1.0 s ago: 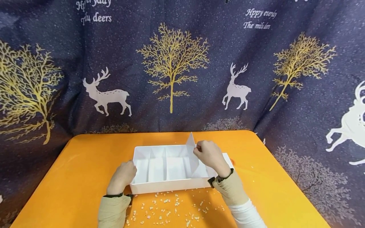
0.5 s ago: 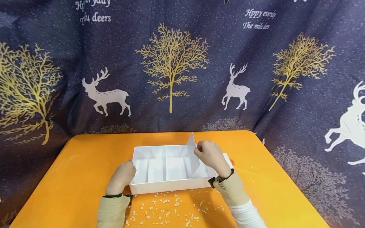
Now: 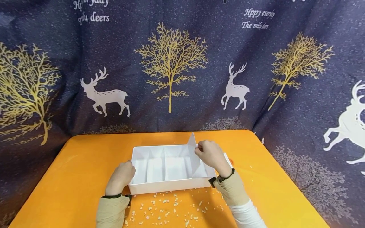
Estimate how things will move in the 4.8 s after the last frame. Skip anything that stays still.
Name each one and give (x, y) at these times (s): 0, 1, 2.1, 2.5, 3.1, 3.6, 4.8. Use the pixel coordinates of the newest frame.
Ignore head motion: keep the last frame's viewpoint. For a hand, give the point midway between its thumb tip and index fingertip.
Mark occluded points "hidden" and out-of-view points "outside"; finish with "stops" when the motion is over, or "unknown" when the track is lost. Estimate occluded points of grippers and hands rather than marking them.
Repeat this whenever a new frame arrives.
white plastic divider panel: (193, 154) (196, 154) (198, 154) (199, 153) (201, 154) (203, 153) (205, 153)
right hand: (200, 152) (202, 152) (205, 152) (206, 152) (207, 152) (209, 151) (211, 151)

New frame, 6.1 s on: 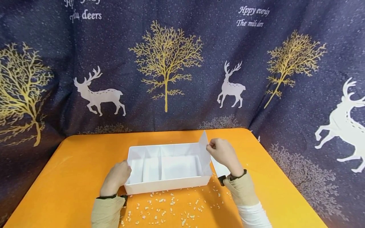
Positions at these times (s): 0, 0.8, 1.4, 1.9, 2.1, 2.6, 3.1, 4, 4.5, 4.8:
white plastic divider panel: (205, 152) (208, 151) (211, 151) (213, 151) (214, 151) (216, 152) (218, 153) (222, 154) (225, 155) (226, 155)
right hand: (212, 149) (214, 148) (218, 148) (221, 149) (222, 149) (224, 150) (226, 150) (229, 153) (233, 153) (235, 154)

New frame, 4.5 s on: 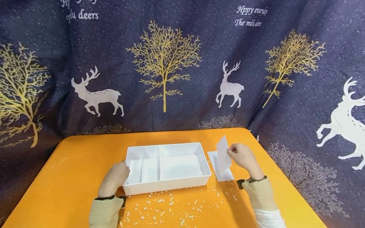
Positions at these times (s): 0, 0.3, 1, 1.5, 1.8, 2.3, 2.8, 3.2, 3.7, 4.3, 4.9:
white plastic divider panel: (224, 155) (225, 156) (229, 156) (231, 156) (233, 157) (234, 157) (237, 158) (238, 158) stops
right hand: (232, 153) (234, 154) (235, 155) (238, 155) (239, 155) (241, 156) (245, 157) (247, 158) stops

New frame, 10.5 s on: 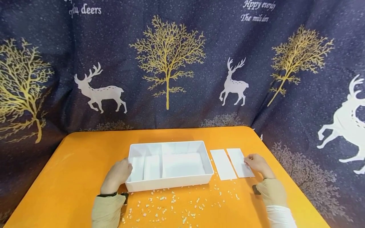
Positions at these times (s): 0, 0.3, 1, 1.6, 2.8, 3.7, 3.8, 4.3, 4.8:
right hand: (246, 162) (240, 158) (227, 152) (218, 151) (200, 153) (183, 159) (181, 159) (170, 162) (162, 165)

